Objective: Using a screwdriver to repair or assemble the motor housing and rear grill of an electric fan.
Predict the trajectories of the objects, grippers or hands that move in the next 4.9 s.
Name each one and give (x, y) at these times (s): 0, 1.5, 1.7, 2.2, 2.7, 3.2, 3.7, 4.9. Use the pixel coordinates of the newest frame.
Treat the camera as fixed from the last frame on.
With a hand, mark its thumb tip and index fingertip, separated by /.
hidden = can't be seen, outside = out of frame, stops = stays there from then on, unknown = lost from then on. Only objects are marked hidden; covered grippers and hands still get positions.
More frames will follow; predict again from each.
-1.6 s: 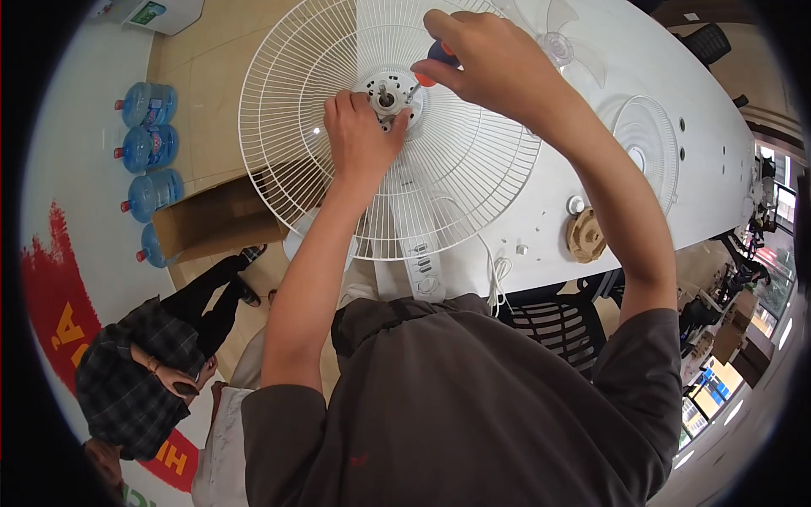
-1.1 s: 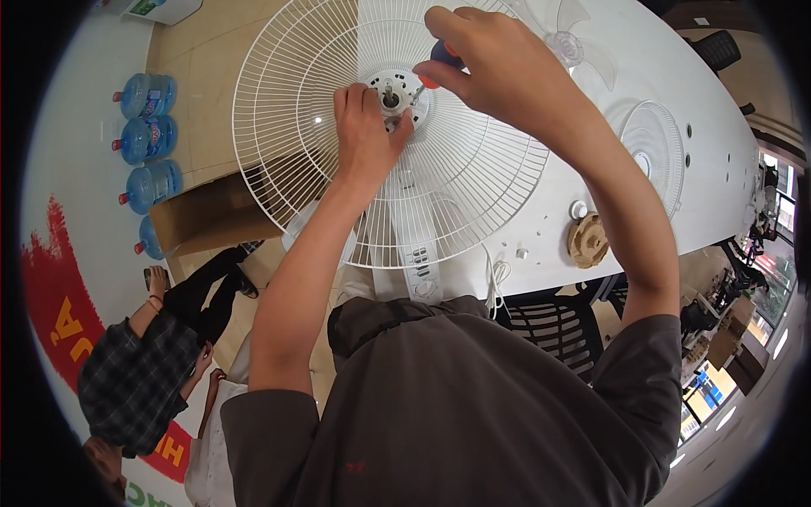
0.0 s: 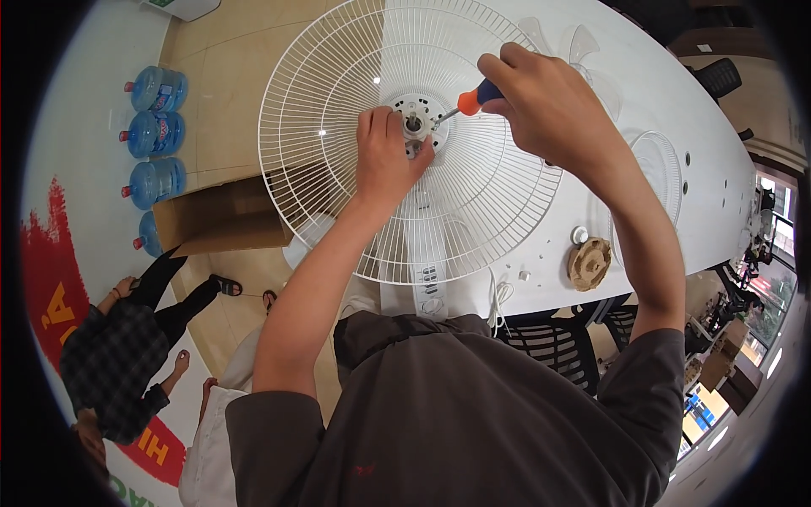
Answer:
orange and blue screwdriver: (476, 99) (471, 92) (478, 92) (498, 94) (497, 95) (498, 93) (498, 90) (489, 88)
left hand: (424, 140)/(404, 121) (414, 137)/(393, 119) (415, 136)/(392, 115) (416, 138)/(393, 119) (432, 140)/(390, 123) (420, 139)/(387, 113) (426, 143)/(402, 106) (427, 141)/(400, 105)
right hand: (492, 99)/(495, 78) (454, 93)/(480, 66) (462, 94)/(483, 63) (488, 99)/(504, 71) (490, 100)/(509, 72) (489, 100)/(507, 70) (490, 95)/(507, 68) (479, 94)/(495, 66)

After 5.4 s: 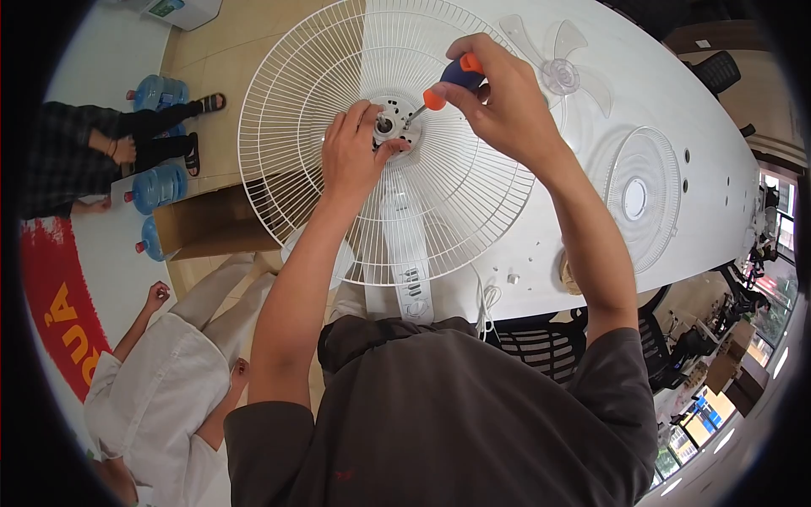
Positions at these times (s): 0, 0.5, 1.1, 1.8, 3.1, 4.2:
orange and blue screwdriver: (449, 86) (446, 87) (425, 82) (438, 98) (428, 85) (393, 88)
left hand: (405, 146)/(376, 112) (405, 146)/(376, 112) (404, 144)/(377, 111) (408, 143)/(376, 112) (410, 144)/(380, 111) (408, 141)/(390, 102)
right hand: (438, 90)/(454, 59) (435, 91)/(455, 62) (397, 105)/(441, 73) (434, 99)/(461, 70) (419, 91)/(438, 46) (394, 105)/(386, 65)

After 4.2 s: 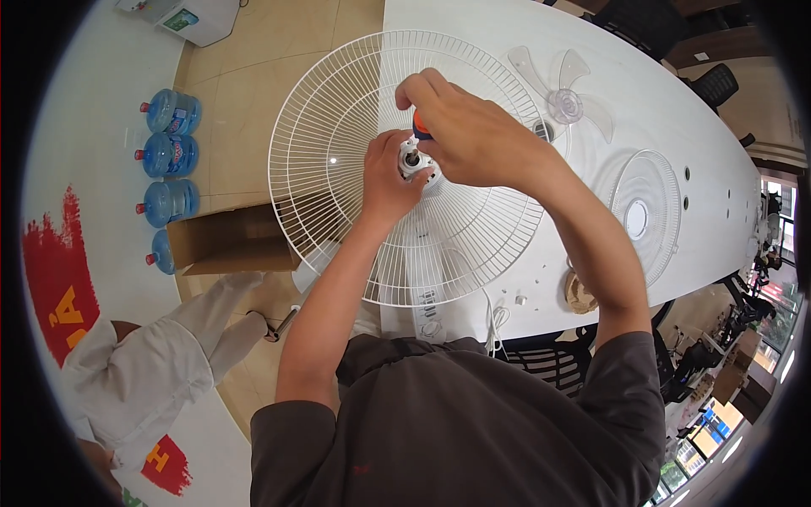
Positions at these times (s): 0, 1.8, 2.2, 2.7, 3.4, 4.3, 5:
orange and blue screwdriver: (419, 127) (467, 135) (461, 136) (451, 145) (462, 140) (452, 128) (466, 140)
left hand: (426, 172)/(411, 135) (413, 184)/(411, 152) (411, 182)/(407, 156) (413, 184)/(407, 155) (410, 183)/(408, 156) (409, 172)/(404, 142) (408, 173)/(401, 149)
right hand: (420, 143)/(414, 106) (450, 147)/(478, 122) (474, 148)/(474, 110) (460, 159)/(475, 133) (456, 156)/(497, 135) (449, 139)/(453, 94) (459, 150)/(477, 120)

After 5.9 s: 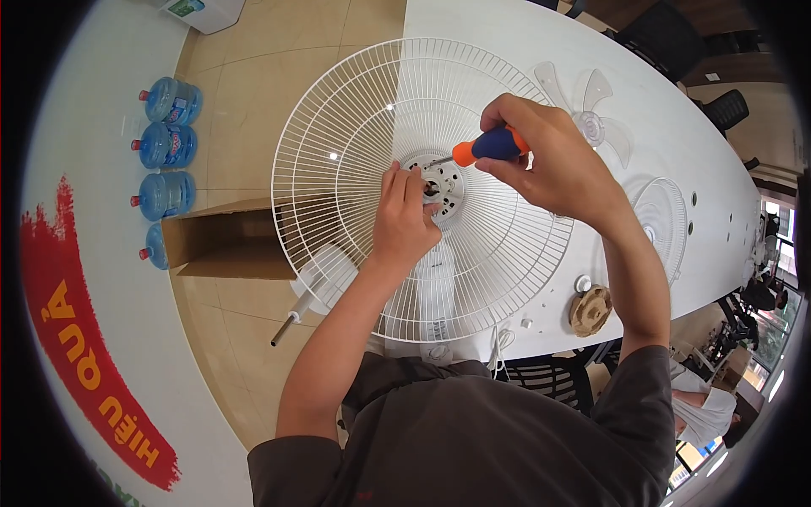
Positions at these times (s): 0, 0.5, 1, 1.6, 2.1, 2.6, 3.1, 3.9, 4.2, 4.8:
orange and blue screwdriver: (482, 148) (466, 155) (459, 155) (451, 149) (446, 147) (444, 142) (445, 140) (439, 144) (437, 130) (444, 131)
left hand: (428, 206)/(423, 173) (429, 206)/(425, 173) (429, 207)/(425, 178) (429, 206)/(424, 175) (431, 206)/(425, 175) (432, 205)/(425, 175) (430, 205)/(426, 173) (428, 204)/(423, 171) (428, 205)/(422, 173) (427, 191)/(410, 149)
right hand: (484, 163)/(493, 129) (470, 172)/(474, 137) (463, 172)/(466, 136) (451, 188)/(452, 119) (436, 177)/(452, 112) (423, 180)/(447, 112) (428, 174)/(443, 114) (416, 166)/(428, 105) (422, 151)/(440, 92) (403, 159)/(475, 122)

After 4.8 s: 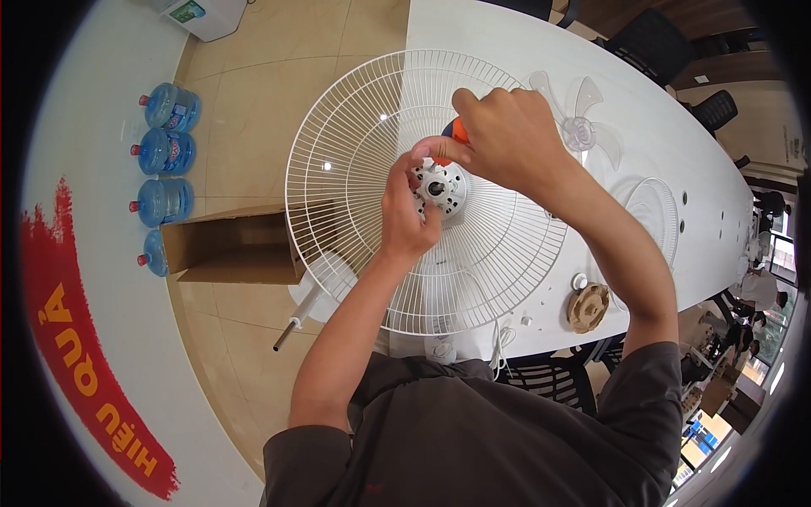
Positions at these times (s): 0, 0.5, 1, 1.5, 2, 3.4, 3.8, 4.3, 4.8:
orange and blue screwdriver: (452, 134) (452, 127) (462, 133) (462, 129) (467, 129) (461, 146) (465, 144) (466, 150) (460, 149)
left hand: (432, 192)/(417, 153) (450, 155)/(446, 139) (455, 151)/(457, 138) (451, 147)/(454, 135) (454, 146)/(459, 136) (457, 162)/(460, 142) (463, 160)/(463, 139) (452, 163)/(459, 143) (449, 159)/(459, 147)
right hand: (417, 158)/(479, 127) (419, 135)/(480, 114) (468, 132)/(476, 115) (473, 150)/(481, 124) (471, 144)/(485, 120) (465, 160)/(477, 139) (468, 161)/(492, 144) (493, 154)/(472, 142) (482, 162)/(476, 146)

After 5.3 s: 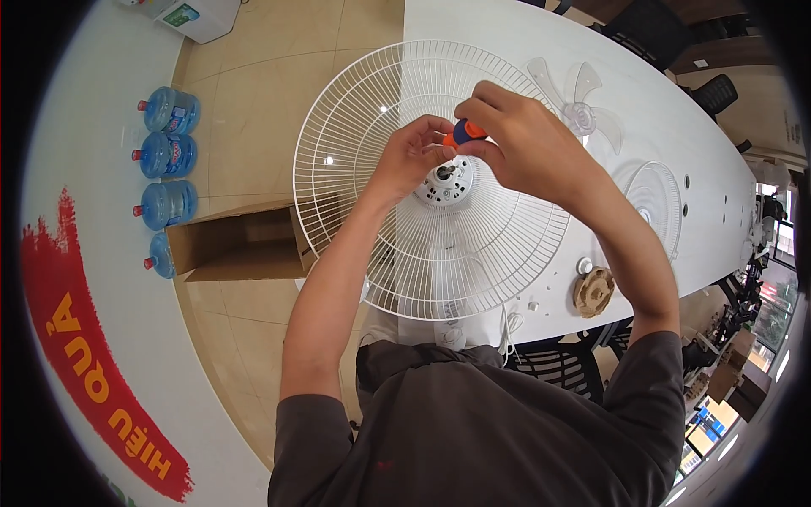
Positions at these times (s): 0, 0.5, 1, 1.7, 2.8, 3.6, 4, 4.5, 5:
orange and blue screwdriver: (464, 133) (472, 130) (476, 130) (598, 220) (501, 237) stops
left hand: (459, 148)/(459, 129) (464, 145)/(464, 132) (461, 141)/(461, 129) (319, 207)/(321, 194) (330, 218)/(331, 202) (332, 219)/(335, 204) (329, 228)/(328, 213) (330, 226)/(331, 211) (330, 228)/(325, 207)
right hand: (479, 145)/(474, 126) (504, 134)/(485, 123) (504, 131)/(491, 117) (597, 239)/(607, 235) (439, 188)/(453, 156) (452, 194)/(466, 165) (450, 197)/(461, 166) (454, 195)/(476, 170) (450, 198)/(470, 174)

